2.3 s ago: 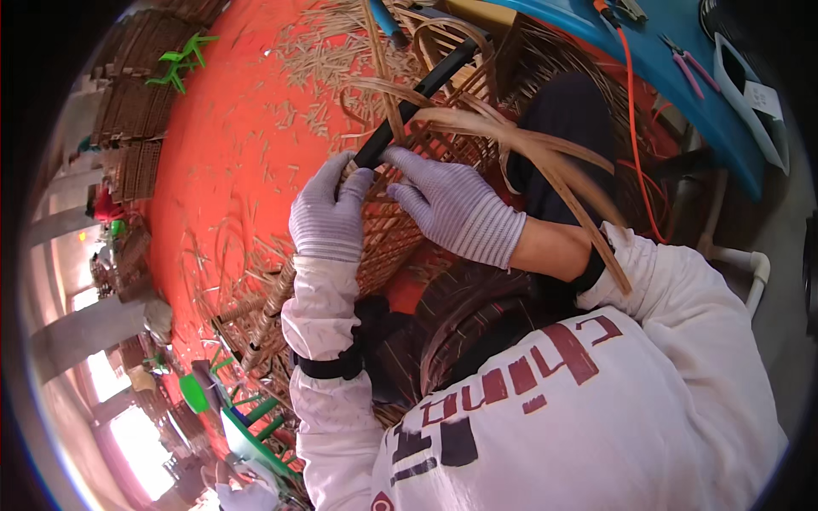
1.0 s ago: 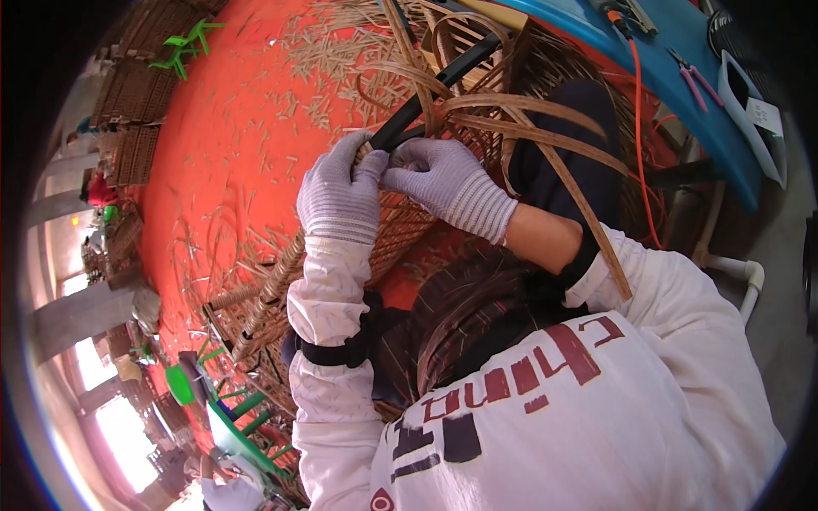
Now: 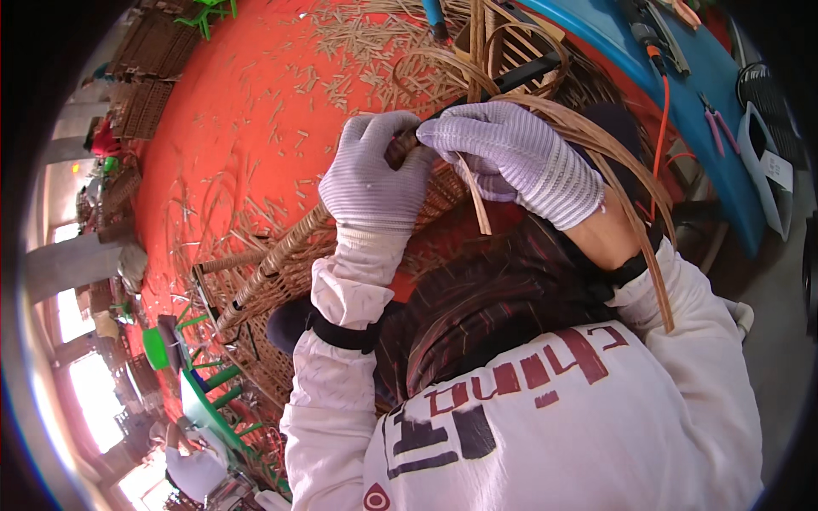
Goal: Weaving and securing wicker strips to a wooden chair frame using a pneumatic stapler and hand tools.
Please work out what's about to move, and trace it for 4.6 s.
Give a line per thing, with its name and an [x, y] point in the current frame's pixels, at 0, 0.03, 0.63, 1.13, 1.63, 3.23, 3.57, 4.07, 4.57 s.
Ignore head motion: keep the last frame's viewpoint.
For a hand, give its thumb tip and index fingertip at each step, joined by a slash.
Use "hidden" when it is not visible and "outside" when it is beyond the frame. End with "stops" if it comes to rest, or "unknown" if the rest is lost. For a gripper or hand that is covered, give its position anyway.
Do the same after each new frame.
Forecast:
woven wicker chair frame: [415, 211] [416, 210] [401, 199] [400, 197] [403, 199] [394, 184] [392, 180] [414, 179] [403, 164]
gray pneumatic stapler: [649, 28] [649, 28] [649, 28] [649, 28] [649, 28] [649, 28] [649, 28] [649, 28] [635, 11]
tan wicker strip: [470, 189] [469, 187] [398, 93] [391, 73] [393, 67] [386, 84] [379, 83] [354, 106] [368, 100]
left hand: [422, 146]/[407, 123] [425, 146]/[408, 126] [418, 112]/[406, 118] [418, 99]/[409, 109] [417, 97]/[409, 105] [412, 105]/[405, 126] [409, 106]/[403, 126] [380, 125]/[369, 149] [396, 124]/[382, 148]
right hand: [432, 133]/[435, 160] [430, 130]/[437, 159] [456, 119]/[454, 123] [429, 147]/[425, 112] [424, 143]/[431, 112] [691, 47]/[686, 45] [672, 41]/[668, 40] [693, 48]/[695, 48] [621, 24]/[637, 13]

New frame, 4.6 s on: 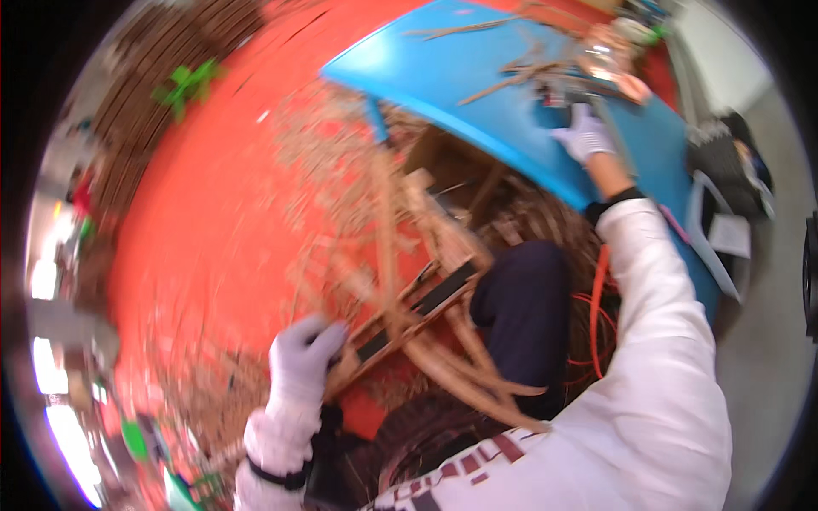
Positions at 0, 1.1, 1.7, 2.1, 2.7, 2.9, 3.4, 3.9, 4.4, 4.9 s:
woven wicker chair frame: [351, 364] [363, 361] [370, 350] [369, 352] [367, 358] [363, 362] [361, 365] [354, 371] [350, 392] [350, 392]
gray pneumatic stapler: [578, 112] outside outside outside outside [643, 227] [617, 136] [582, 147] stops
pink-handled cutting pliers: [672, 224] hidden hidden hidden hidden hidden hidden [674, 210] [399, 382] [390, 367]
tan wicker strip: [313, 300] [343, 252] [359, 240] [352, 241] [340, 257] [330, 263] [307, 277] [319, 281] [337, 308] [332, 309]
left hand: [341, 325]/[332, 349] [364, 279]/[356, 288] [377, 271]/[360, 273] [373, 272]/[358, 276] [352, 273]/[354, 291] [340, 281]/[338, 305] [319, 292]/[323, 309] [336, 294]/[330, 293] [347, 326]/[338, 318] [342, 327]/[340, 318]
right hand: [563, 130]/[580, 110] [413, 446]/[457, 440] [388, 427]/[442, 421] [380, 433]/[433, 426] [583, 220]/[569, 229] [610, 185]/[617, 191] [597, 135]/[607, 131] [665, 208]/[674, 209] [441, 350]/[416, 305] [436, 346]/[403, 307]

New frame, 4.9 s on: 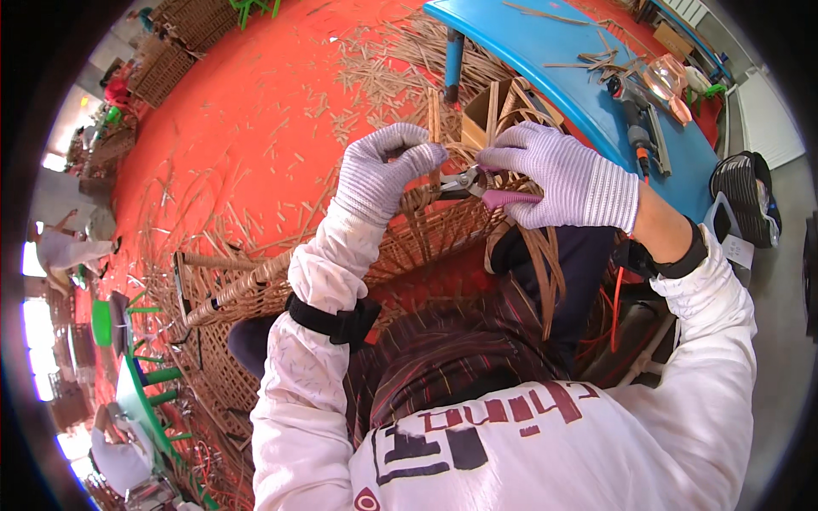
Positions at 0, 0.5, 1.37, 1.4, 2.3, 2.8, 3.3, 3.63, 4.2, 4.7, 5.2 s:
woven wicker chair frame: [396, 245] [396, 245] [396, 245] [396, 245] [405, 239] [414, 239] [421, 250] [427, 247] [417, 262] [422, 256] [412, 239]
pink-handled cutting pliers: [483, 185] [488, 176] [485, 184] [485, 184] [695, 200] [682, 214] stops
long tan wicker strip: hidden hidden hidden hidden [468, 140] [459, 136] [403, 116] [443, 102] [435, 121] [390, 112] [400, 119]
left hand: [438, 152]/[435, 147] [439, 148]/[436, 146] [433, 138]/[433, 139] [432, 138]/[432, 138] [415, 195]/[402, 180] [421, 198]/[414, 181] [462, 163]/[448, 155] [459, 163]/[445, 158] [440, 215]/[425, 185] [442, 199]/[415, 179] [428, 156]/[417, 147]
right hand: [510, 203]/[491, 161] [521, 196]/[493, 156] [519, 195]/[489, 167] [518, 195]/[489, 167] [690, 198]/[707, 192] [493, 155]/[512, 150] [483, 159]/[484, 142] [610, 88]/[610, 71] [443, 171]/[434, 163] [406, 149]/[401, 161] [500, 223]/[488, 218]

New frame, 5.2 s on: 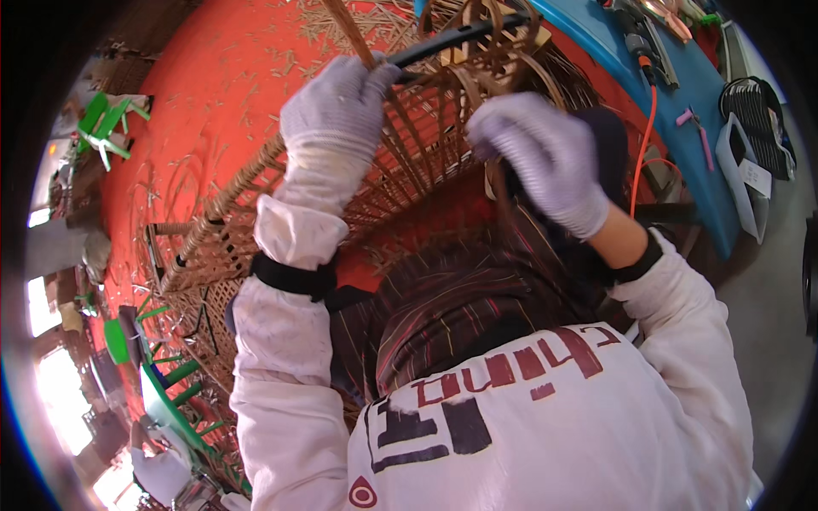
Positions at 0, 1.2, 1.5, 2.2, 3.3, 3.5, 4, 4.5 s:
woven wicker chair frame: [390, 166] [375, 148] [368, 149] [359, 146] [366, 128] [367, 136] [362, 159] [372, 161]
left hand: [393, 69]/[379, 63] [348, 47]/[332, 55] [342, 48]/[327, 56] [362, 39]/[343, 56] [366, 42]/[354, 42] [375, 42]/[362, 39] [375, 53]/[359, 51] [382, 49]/[362, 56]
right hand: [492, 127]/[476, 124] [438, 181]/[430, 167] [432, 182]/[425, 167] [439, 183]/[434, 177] [422, 167]/[426, 158] [421, 162]/[424, 146] [416, 153]/[413, 136] [409, 124]/[413, 105]

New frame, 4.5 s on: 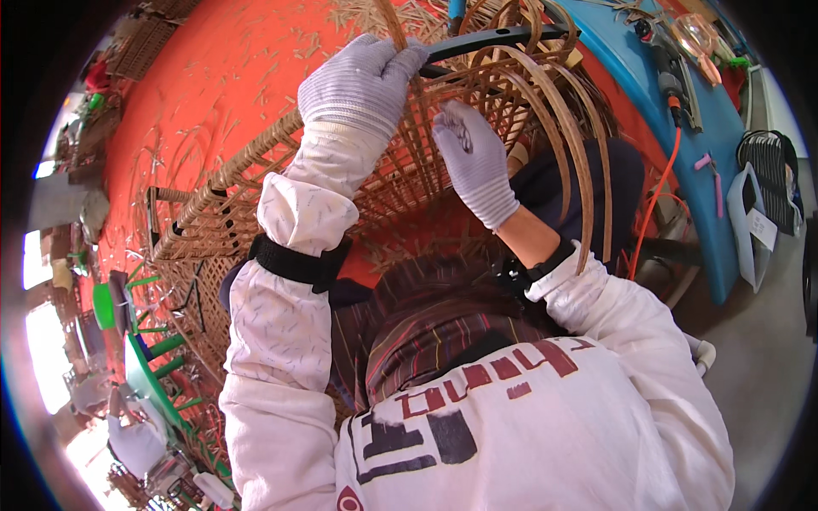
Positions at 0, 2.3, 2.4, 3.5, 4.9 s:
woven wicker chair frame: [394, 172] [402, 177] [408, 180] [343, 230] [420, 194]
long tan wicker strip: [392, 26] outside outside [423, 3] [437, 108]
left hand: [420, 53]/[396, 57] [432, 84]/[408, 94] [434, 89]/[410, 98] [468, 152]/[426, 145] [445, 128]/[427, 105]
right hand: [432, 133]/[438, 114] [472, 61]/[467, 22] [455, 66]/[449, 27] [428, 33]/[415, 48] [481, 83]/[474, 70]

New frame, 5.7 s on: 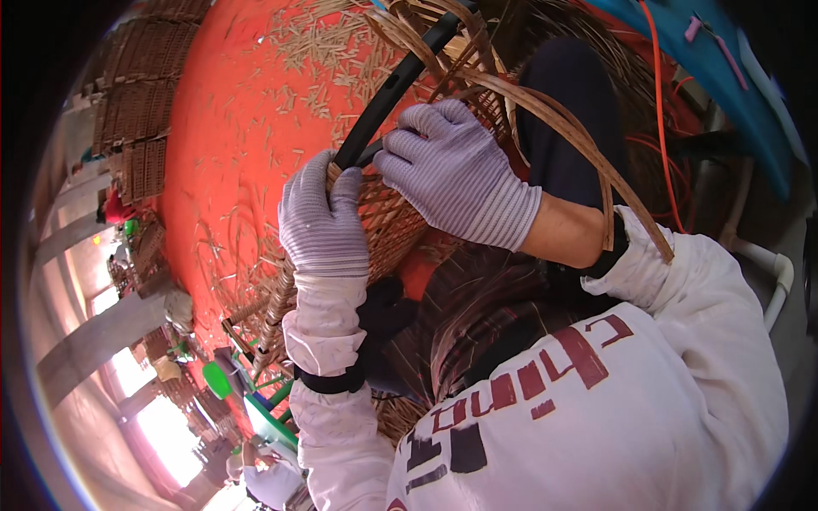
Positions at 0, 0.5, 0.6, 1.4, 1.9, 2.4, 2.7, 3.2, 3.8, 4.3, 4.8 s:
woven wicker chair frame: [377, 230] [379, 231] [379, 232] [377, 239] [381, 239] [379, 236] [382, 237] [380, 220] [330, 268] [328, 266] [324, 280]
long tan wicker strip: [337, 169] [339, 168] [340, 168] [343, 155] [348, 151] [346, 153] [348, 156] [346, 142] hidden hidden hidden
left hand: [352, 175]/[332, 160] [357, 171]/[338, 160] [357, 170]/[338, 161] [363, 157]/[337, 151] [366, 156]/[339, 148] [365, 158]/[338, 145] [366, 158]/[341, 144] [365, 149]/[338, 136] [386, 158]/[365, 142] [390, 151]/[365, 139] [392, 154]/[370, 146]
right hand: [399, 177]/[393, 163] [399, 172]/[396, 155] [396, 171]/[396, 157] [384, 158]/[394, 151] [382, 156]/[390, 145] [382, 164]/[389, 154] [380, 160]/[384, 148] [385, 149]/[387, 133] [412, 158]/[418, 150] [425, 143]/[427, 138] [419, 166]/[429, 154]

